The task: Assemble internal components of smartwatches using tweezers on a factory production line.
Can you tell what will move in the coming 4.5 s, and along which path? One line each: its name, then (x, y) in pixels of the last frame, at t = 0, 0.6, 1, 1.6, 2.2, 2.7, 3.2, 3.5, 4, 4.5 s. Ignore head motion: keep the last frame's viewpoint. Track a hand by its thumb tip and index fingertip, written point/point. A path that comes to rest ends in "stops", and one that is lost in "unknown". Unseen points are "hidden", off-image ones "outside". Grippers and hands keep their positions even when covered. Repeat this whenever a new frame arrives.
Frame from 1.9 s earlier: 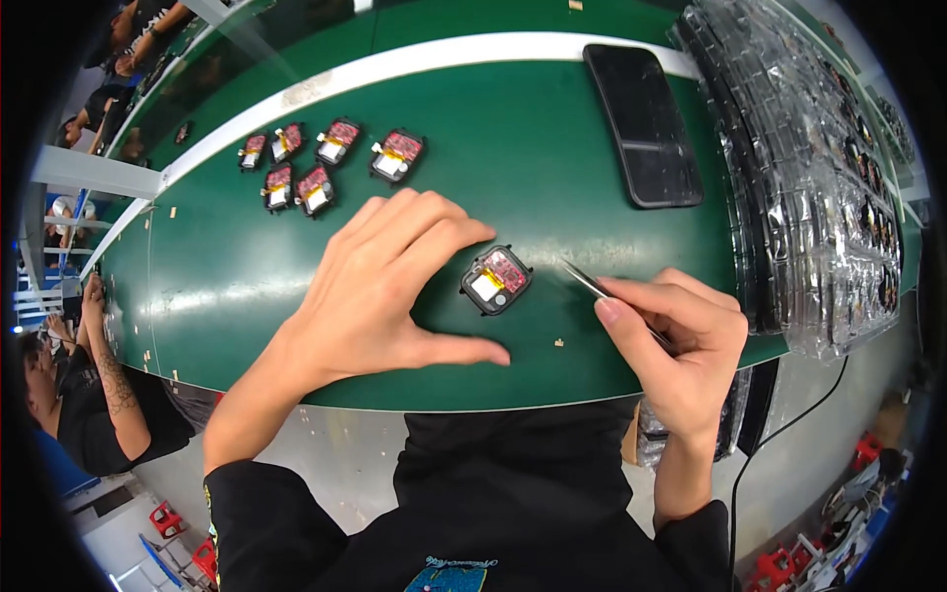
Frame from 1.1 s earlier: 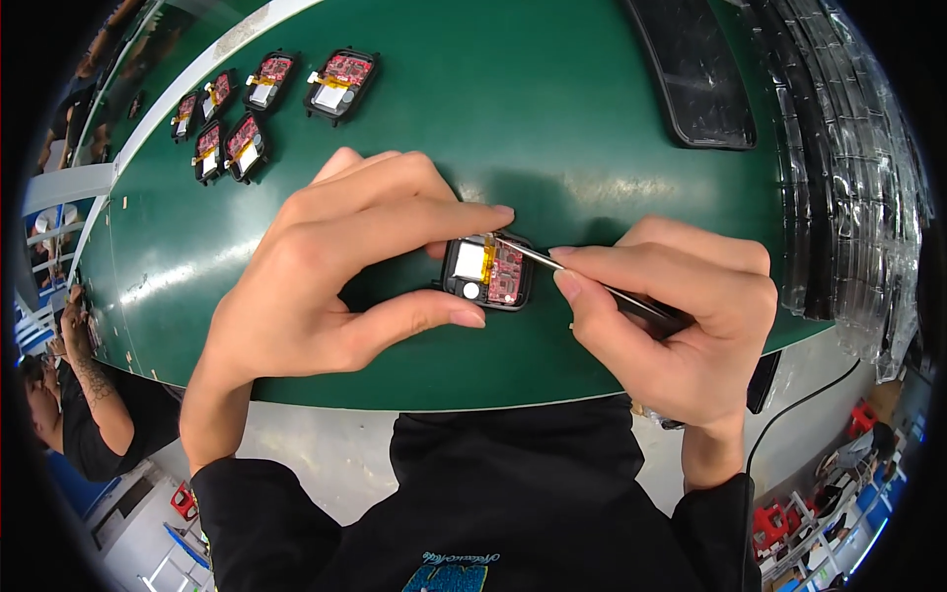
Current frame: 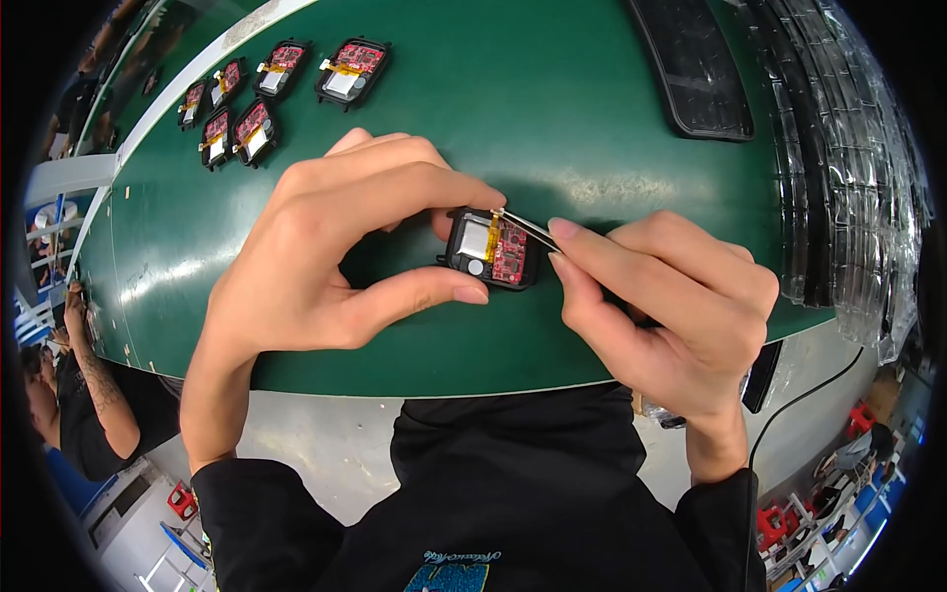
metal tweezers: (570, 252) (582, 271) (575, 277) (640, 283) (651, 244) (659, 249) (679, 233) (674, 240) (598, 258) (591, 254)
open smartwatch case: (491, 249) (479, 265) (474, 270) (459, 173) hidden hidden hidden hidden hidden hidden
open smartwatch case: hidden hidden hidden (155, 66) (155, 66) (242, 85) (468, 182) (490, 208) (495, 248) (489, 244)
left hand: (468, 314)/(481, 199) (459, 347)/(472, 214) (459, 337)/(460, 230) (454, 248)/(459, 111) unknown
right hand: (579, 257)/(561, 227) (582, 269)/(563, 247) (571, 273)/(554, 256) (620, 275)/(624, 247) (636, 237)/(638, 209) (640, 244)/(642, 214) (669, 238)/(676, 211) (666, 240)/(671, 211) (592, 258)/(589, 244) (584, 252)/(576, 232)

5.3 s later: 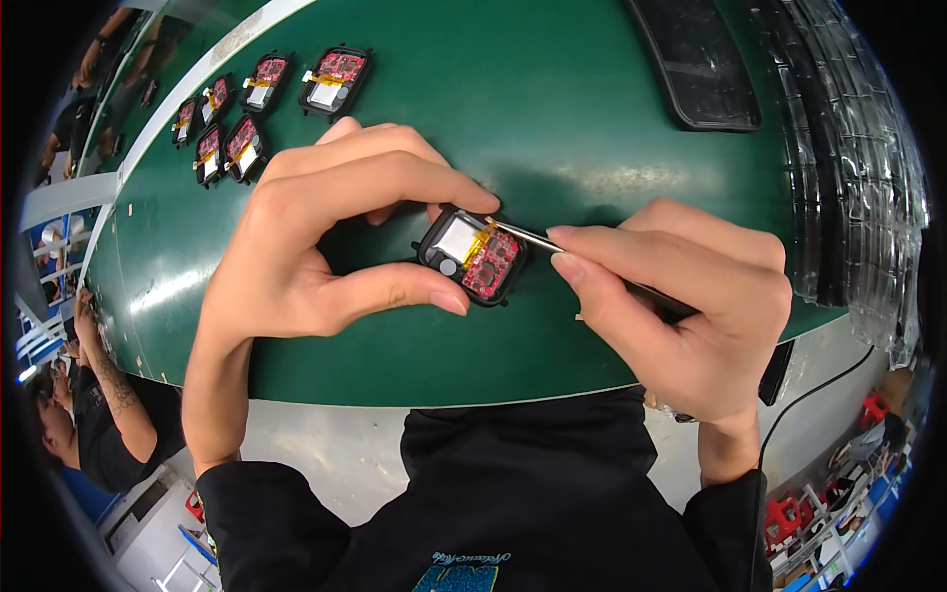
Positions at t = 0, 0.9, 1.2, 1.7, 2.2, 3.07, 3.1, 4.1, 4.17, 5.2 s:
metal tweezers: (583, 262) (576, 271) (641, 295) (660, 255) (659, 243) (697, 233) (693, 228) (625, 247) (616, 241) (576, 253)
open smartwatch case: (472, 256) (462, 253) (457, 237) hidden hidden hidden hidden hidden hidden hidden
open smartwatch case: hidden hidden hidden (142, 56) (142, 56) (353, 118) (403, 180) (490, 237) (488, 230) (486, 254)
left hand: (452, 334)/(459, 199) (454, 323)/(461, 207) (452, 284)/(466, 195) unknown
right hand: (582, 263)/(565, 234) (571, 267)/(558, 247) (628, 292)/(629, 267) (645, 247)/(640, 216) (644, 240)/(645, 214) (676, 232)/(676, 205) (681, 227)/(679, 202) (615, 247)/(612, 215) (612, 248)/(605, 212) (594, 261)/(581, 234)

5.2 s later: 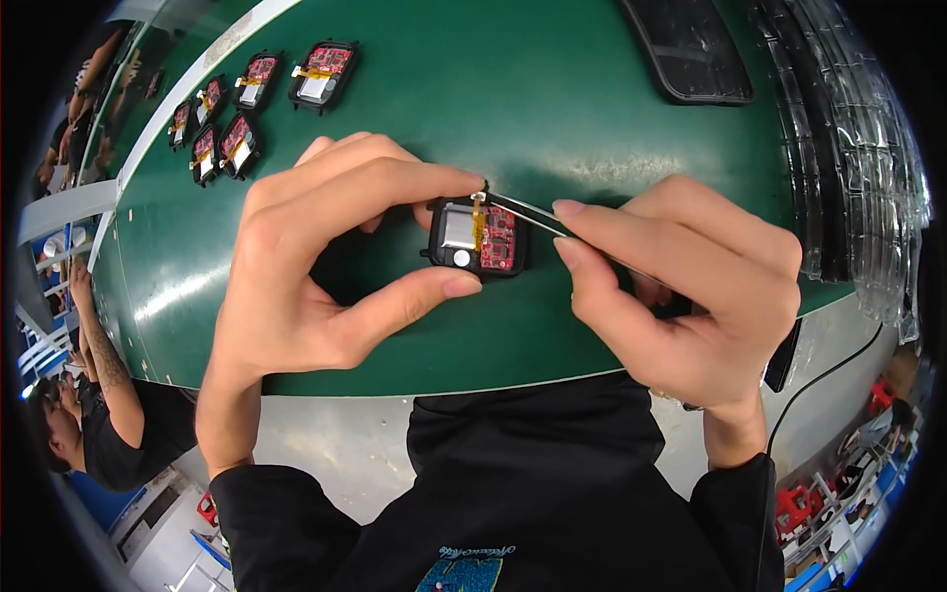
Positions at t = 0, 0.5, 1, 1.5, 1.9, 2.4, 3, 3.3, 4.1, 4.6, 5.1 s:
metal tweezers: (570, 232) (569, 244) (569, 262) (608, 246) (645, 261) (660, 232) (670, 230) (694, 231) (628, 229) (615, 223) (592, 212)
open smartwatch case: (478, 237) (467, 250) (465, 266) (466, 239) outside hidden hidden hidden hidden hidden hidden
open smartwatch case: hidden hidden hidden hidden (134, 37) (134, 37) (215, 6) outside (504, 219) (504, 213) (498, 212)
left hand: (441, 298)/(455, 184) (442, 319)/(450, 195) (448, 338)/(453, 218) (444, 281)/(473, 192) (486, 55)/outside unknown
right hand: (589, 241)/(573, 212) (583, 252)/(559, 224) (576, 260)/(555, 243) (598, 243)/(592, 216) (616, 254)/(620, 221) (643, 222)/(644, 191) (651, 231)/(655, 198) (672, 230)/(680, 198) (621, 222)/(619, 203) (604, 226)/(594, 198) (599, 218)/(582, 183)

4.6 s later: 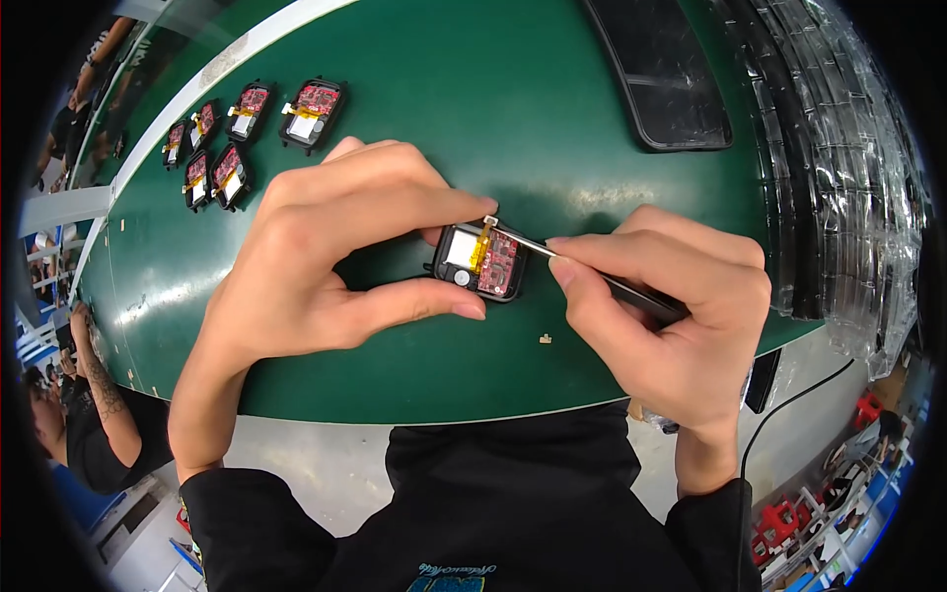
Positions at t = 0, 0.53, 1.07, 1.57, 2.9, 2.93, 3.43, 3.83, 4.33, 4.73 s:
metal tweezers: (584, 269) (563, 259) (577, 280) (576, 279) (599, 234) (600, 228) (614, 248) (638, 235) (639, 219) (575, 277)
open smartwatch case: hidden hidden hidden hidden hidden hidden hidden (175, 71) (452, 240) (457, 265)
left hand: (457, 325)/(473, 205) (454, 333)/(465, 208) (445, 351)/(460, 221) (449, 346)/(458, 225) unknown
right hand: (575, 271)/(566, 246) (571, 263)/(554, 233) (572, 279)/(558, 256) (572, 278)/(555, 257) (593, 223)/(588, 198) (587, 222)/(581, 195) (593, 236)/(594, 213) (621, 233)/(628, 206) (631, 223)/(633, 194) (568, 272)/(559, 254)

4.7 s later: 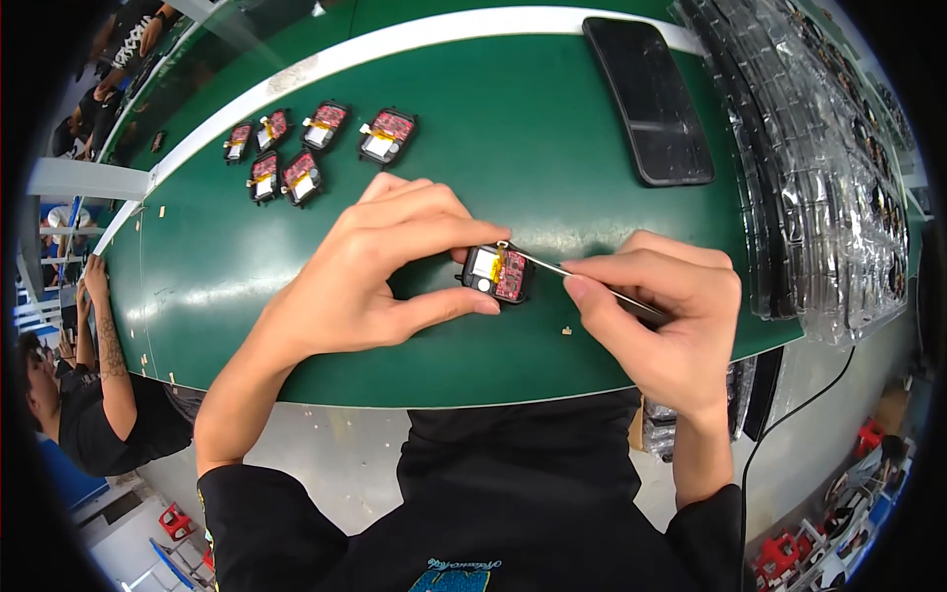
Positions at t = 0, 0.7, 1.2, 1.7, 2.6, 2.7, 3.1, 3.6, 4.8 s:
metal tweezers: (589, 283) (570, 279) (564, 287) (558, 296) (629, 285) (630, 277) (637, 268) (631, 287) (586, 272)
open smartwatch case: (494, 272) (491, 273) (479, 283) (477, 293) (755, 97) (841, 107) (860, 134) stops
open smartwatch case: (386, 135) (386, 135) (386, 135) (386, 135) (386, 135) (386, 135) (386, 135) (469, 175) (511, 265)
left hand: (474, 313)/(500, 237) (473, 328)/(484, 233) (458, 345)/(471, 244) (462, 347)/(469, 257) (725, 133)/(750, 51) (827, 124)/(842, 87) (678, 14)/outside (461, 209)/(495, 127) (485, 326)/(494, 225)
right hand: (583, 279)/(577, 264) (572, 285)/(560, 257) (564, 288)/(550, 269) (557, 297)/(544, 279) (613, 276)/(613, 255) (620, 273)/(617, 253) (625, 262)/(625, 240) (616, 280)/(618, 258) (587, 279)/(575, 251)

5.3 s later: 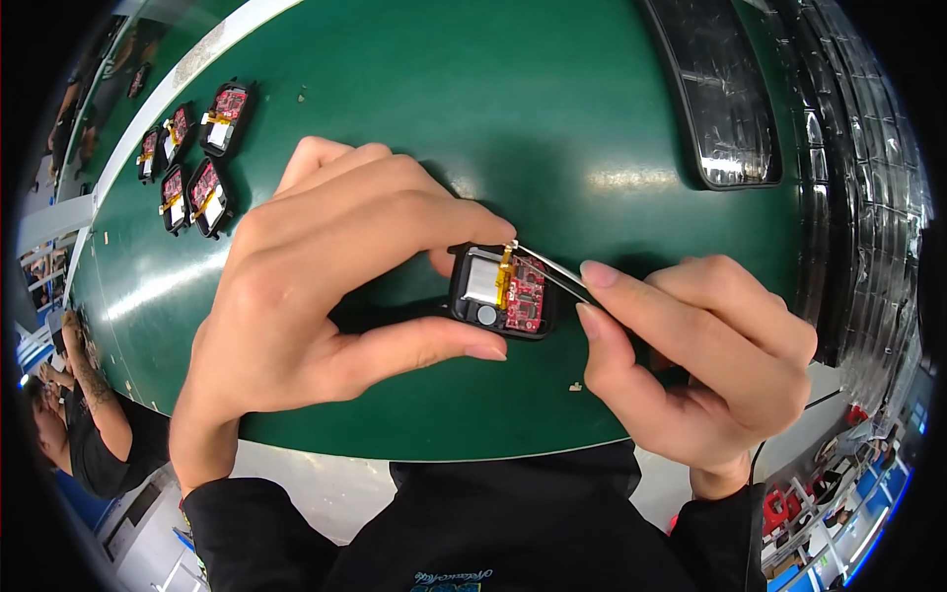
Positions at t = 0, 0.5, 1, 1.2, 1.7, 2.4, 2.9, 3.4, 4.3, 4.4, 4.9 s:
metal tweezers: (592, 293) (599, 307) (584, 311) (627, 315) (662, 289) (669, 293) (681, 273) (651, 287) (608, 317) (609, 317) (596, 310)
open smartwatch case: (500, 292) (481, 303) (474, 306) (487, 285) (909, 229) hidden hidden hidden hidden hidden hidden
open smartwatch case: hidden hidden hidden hidden hidden hidden (426, 150) (496, 255) (496, 311) (497, 312) hidden
left hand: (479, 376)/(470, 227) (455, 386)/(463, 237) (456, 378)/(459, 253) (464, 353)/(481, 226) unknown
right hand: (603, 307)/(599, 267) (605, 309)/(587, 278) (586, 302)/(572, 279) (614, 308)/(615, 291) (643, 276)/(648, 247) (647, 277)/(659, 248) (661, 267)/(675, 235) (641, 287)/(647, 252) (601, 316)/(594, 293) (601, 315)/(594, 292) (607, 318)/(600, 283)

